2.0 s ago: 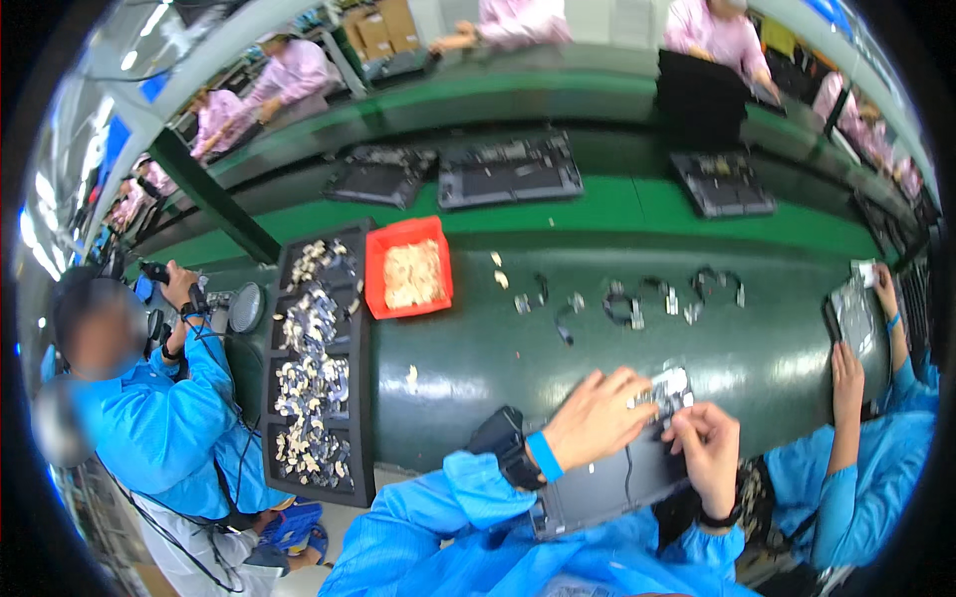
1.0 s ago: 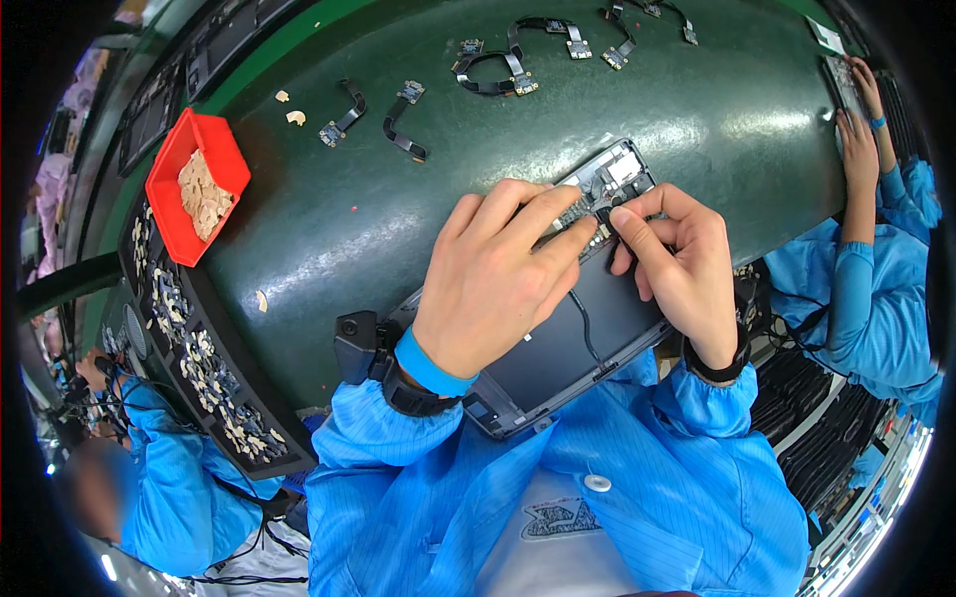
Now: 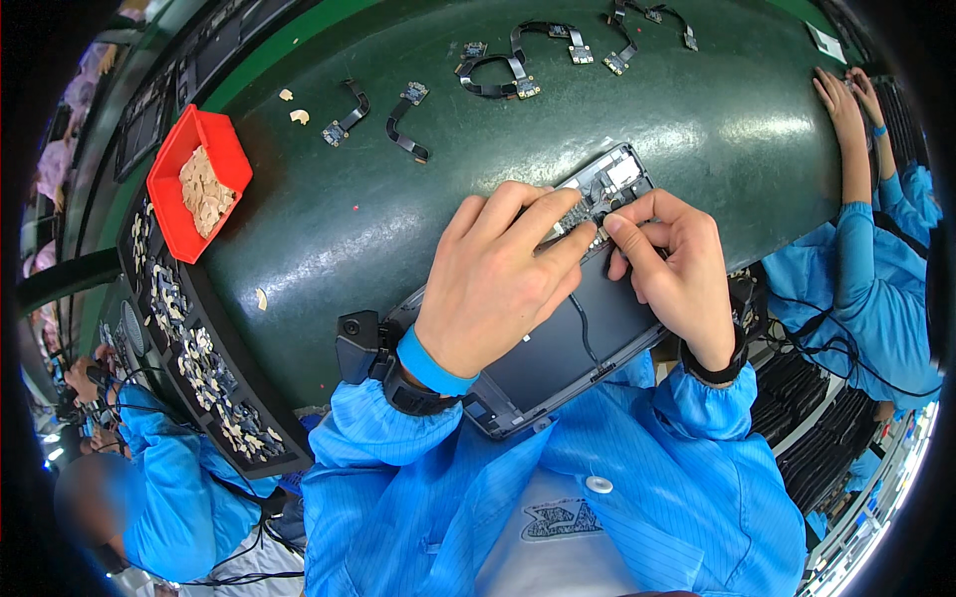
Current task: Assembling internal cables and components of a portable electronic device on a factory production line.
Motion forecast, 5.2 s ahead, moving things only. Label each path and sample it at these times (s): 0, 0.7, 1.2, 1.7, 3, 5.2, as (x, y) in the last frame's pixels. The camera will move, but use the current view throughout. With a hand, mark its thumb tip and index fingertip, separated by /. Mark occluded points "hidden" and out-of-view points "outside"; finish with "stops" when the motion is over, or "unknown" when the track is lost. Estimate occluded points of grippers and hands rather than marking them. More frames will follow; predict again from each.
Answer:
open gray tablet chassis: (545, 304) (547, 304) (548, 301) (578, 294) (564, 280) (192, 81)
black flex cable: (602, 222) (609, 232) (635, 236) (664, 250) (665, 240) hidden
left hand: (561, 269)/(584, 231) (571, 258)/(593, 225) (569, 255)/(591, 221) (639, 268)/(648, 246) (653, 260)/(649, 220) (133, 130)/(149, 136)
right hand: (616, 223)/(619, 235) (613, 212)/(614, 226) (662, 220)/(659, 218) (710, 199)/(689, 188) (664, 217)/(658, 221) outside

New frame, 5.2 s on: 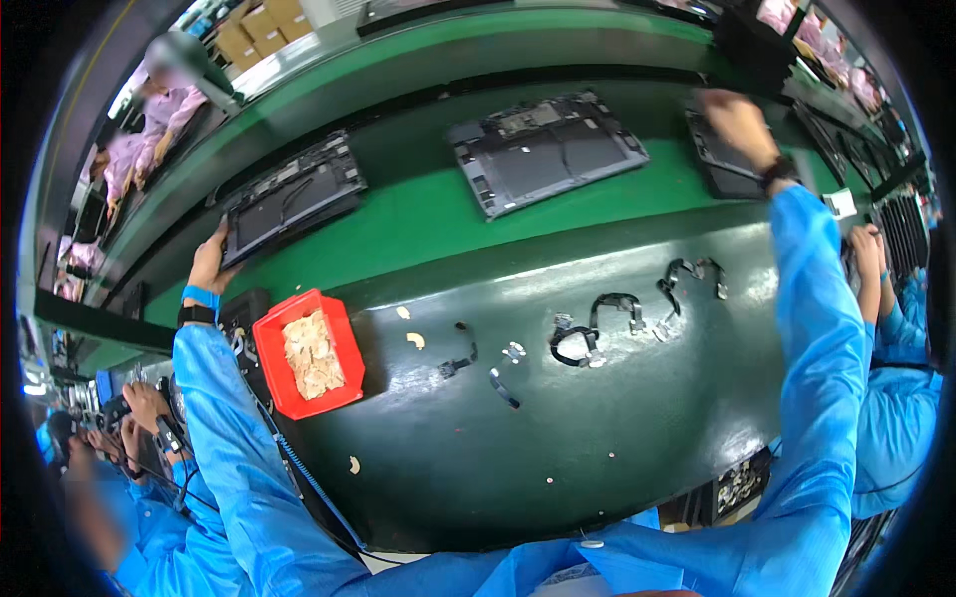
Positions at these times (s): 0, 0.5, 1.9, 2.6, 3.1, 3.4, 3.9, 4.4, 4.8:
open gray tablet chassis: (291, 199) (246, 157) hidden hidden hidden hidden hidden hidden hidden
open gray tablet chassis: (547, 152) (512, 131) (544, 493) (552, 466) (538, 485) stops
tablet chassis with dark cover: (732, 149) (679, 157) stops
black flex cable: hidden hidden hidden hidden hidden (225, 450) (529, 454) (519, 347) (518, 351)
left hand: (228, 219)/(241, 232) (155, 225)/(173, 204) (428, 528)/(401, 502) (279, 456)/(270, 454) (260, 453)/(254, 452) (223, 457)/(210, 434) (487, 476)/(484, 443) (513, 371)/(507, 339) (509, 370)/(508, 346)
right hand: (704, 100)/(701, 94) (585, 103)/(586, 108) (686, 424)/(683, 400) (675, 433)/(671, 426) (678, 437)/(674, 430) (650, 463)/(645, 452) (572, 460)/(542, 429) (537, 362)/(519, 337) (535, 365)/(520, 345)

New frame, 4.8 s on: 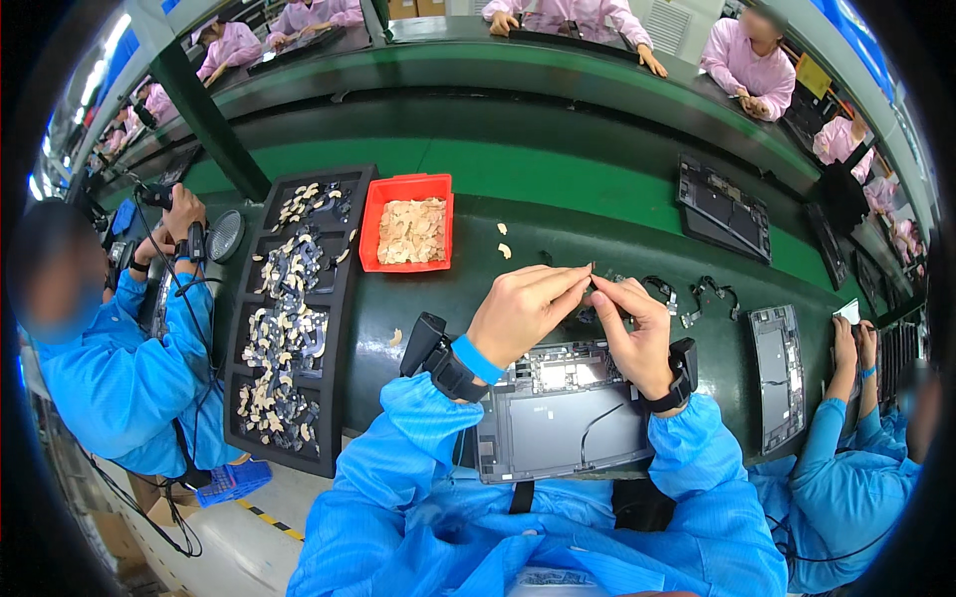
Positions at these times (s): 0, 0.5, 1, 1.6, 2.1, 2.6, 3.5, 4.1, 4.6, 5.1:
open gray tablet chassis: (565, 412) (565, 412) (565, 412) (565, 412) (565, 412) (565, 412) (580, 425) (579, 433) stops
black flex cable: (592, 279) (601, 282) (598, 290) (587, 294) (586, 292) (584, 291) (653, 397) (634, 385) (627, 388) (626, 387)
left hand: (582, 289)/(589, 269) (525, 256)/(523, 243) (582, 305)/(595, 287) (573, 305)/(578, 288) (487, 236)/(483, 230) (585, 302)/(584, 303) (540, 388)/(542, 370) (591, 389)/(612, 385) stops
right hand: (596, 299)/(592, 277) (609, 294)/(601, 273) (589, 303)/(582, 287) (592, 309)/(584, 294) (599, 307)/(593, 289) (599, 314)/(598, 287) (654, 388)/(654, 386) (641, 376)/(644, 376) (634, 383)/(635, 384) (633, 383)/(634, 385)

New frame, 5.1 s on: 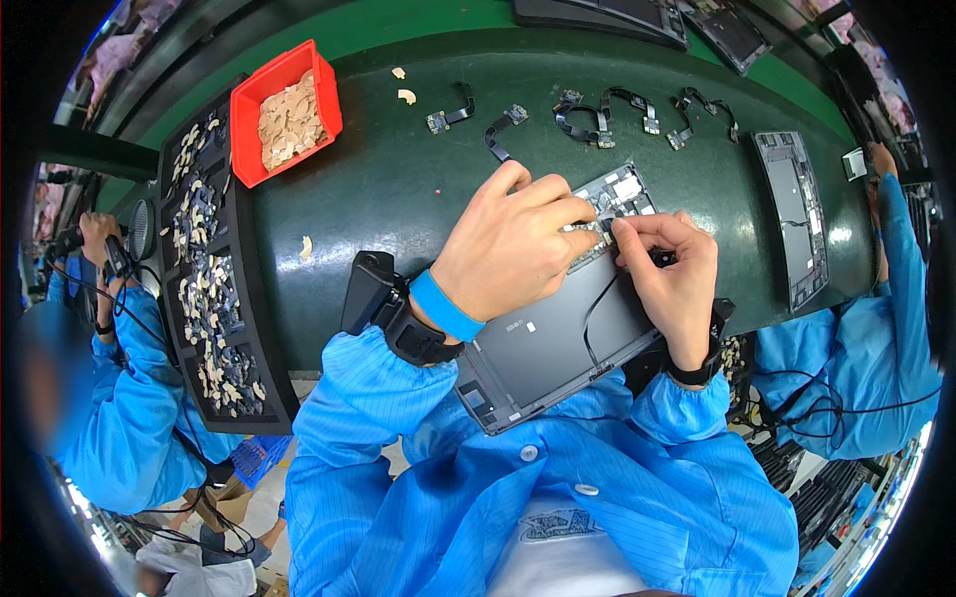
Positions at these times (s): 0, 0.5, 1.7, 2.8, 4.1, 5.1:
open gray tablet chassis: (556, 306) (556, 307) (571, 303) (574, 312) (559, 276) outside
black flex cable: (611, 234) (610, 235) (654, 247) hidden hidden hidden
left hand: (561, 247)/(587, 241) (561, 246)/(589, 238) (634, 263)/(648, 231) (642, 269)/(641, 257) (651, 318)/(650, 260) (700, 367)/(696, 362)
right hand: (620, 228)/(622, 231) (620, 227)/(620, 230) (670, 229)/(665, 202) (689, 217)/(689, 201) (672, 237)/(676, 232) outside

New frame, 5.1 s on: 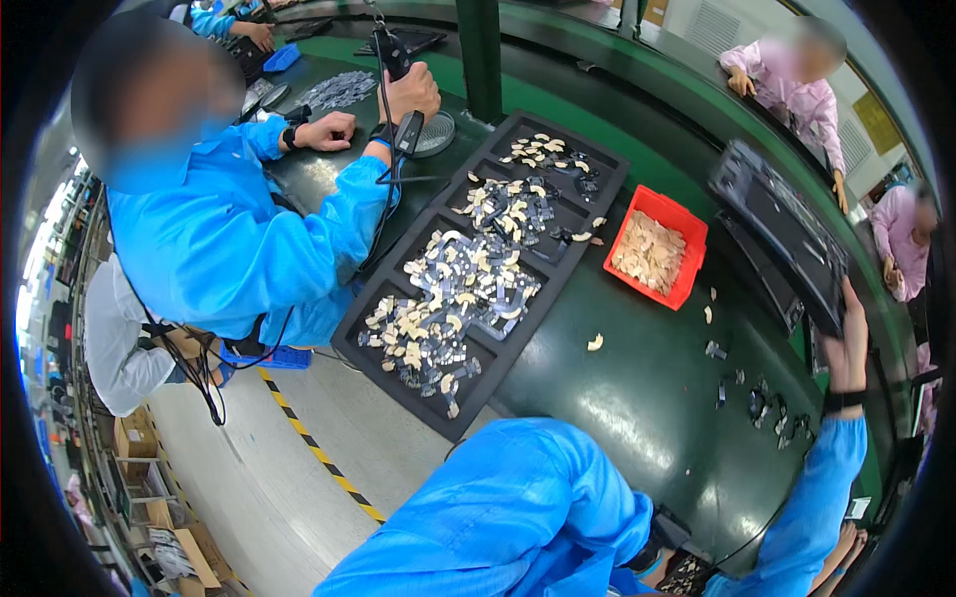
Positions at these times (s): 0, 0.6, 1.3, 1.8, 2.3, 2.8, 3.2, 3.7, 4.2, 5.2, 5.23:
open gray tablet chassis: (780, 231) (620, 126) (620, 120) (620, 120) (620, 120) (620, 120) (620, 120) (620, 120) hidden hidden hidden
tablet chassis with dark cover: (824, 337) (824, 337) (824, 337) (794, 314) (792, 282) (834, 327) (703, 502) (679, 479) (672, 471) stops
tablet chassis with dark cover: (762, 272) (762, 272) (741, 239) (730, 226) stops
left hand: (674, 578)/(672, 574) (649, 565)/(650, 556) outside (603, 589)/(609, 588) (565, 578)/(569, 577) (606, 568)/(611, 566) (536, 580)/(548, 579) (534, 588)/(542, 583) (575, 568)/(581, 563) (492, 237)/(493, 221) (486, 235)/(486, 220)
right hand: (838, 275)/(824, 266) (684, 158)/(680, 151) (771, 284)/(768, 319) (812, 340)/(803, 369) (810, 302)/(803, 304) (849, 366)/(844, 364) (705, 553)/(705, 526) (652, 525)/(633, 508) (568, 520)/(561, 531) (618, 459)/(624, 454) (618, 462)/(625, 458)

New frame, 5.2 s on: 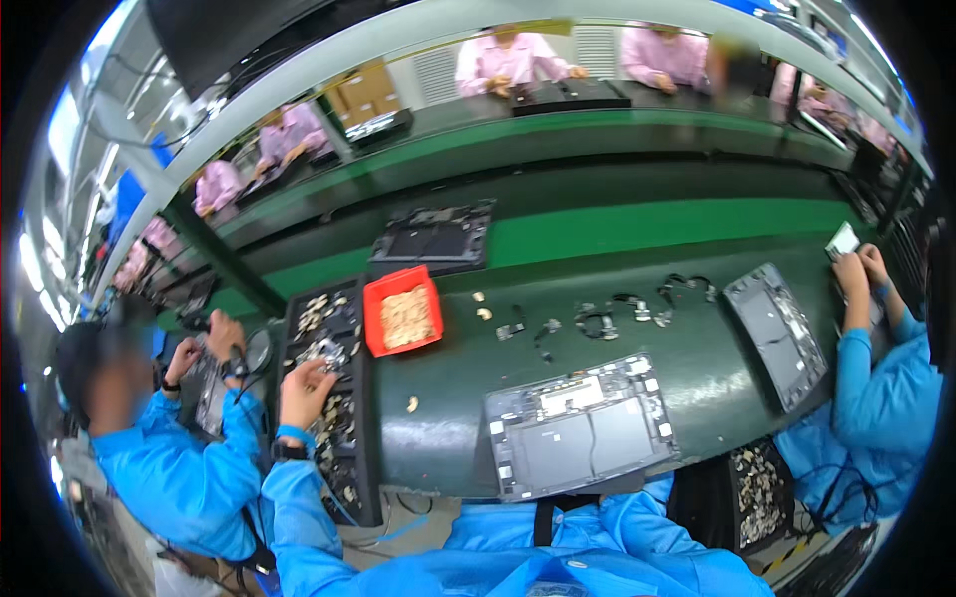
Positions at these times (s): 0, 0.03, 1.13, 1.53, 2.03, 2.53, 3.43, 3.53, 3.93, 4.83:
black flex cable: (326, 363) (327, 358) (467, 320) (533, 301) (544, 306) (561, 298) (570, 297) (561, 301) stops
left hand: (334, 373)/(330, 363) (330, 375)/(326, 365) (365, 314)/(364, 293) (523, 306)/(522, 297) (543, 315)/(536, 305) (555, 316)/(549, 308) (564, 308)/(560, 301) (555, 313)/(551, 307) stops
right hand: (578, 448)/(585, 439) (582, 450)/(589, 441) (595, 397)/(564, 364) (555, 295)/(541, 289) (572, 300)/(563, 290) (578, 301)/(569, 287) (582, 300)/(572, 287) (575, 307)/(566, 293) stops

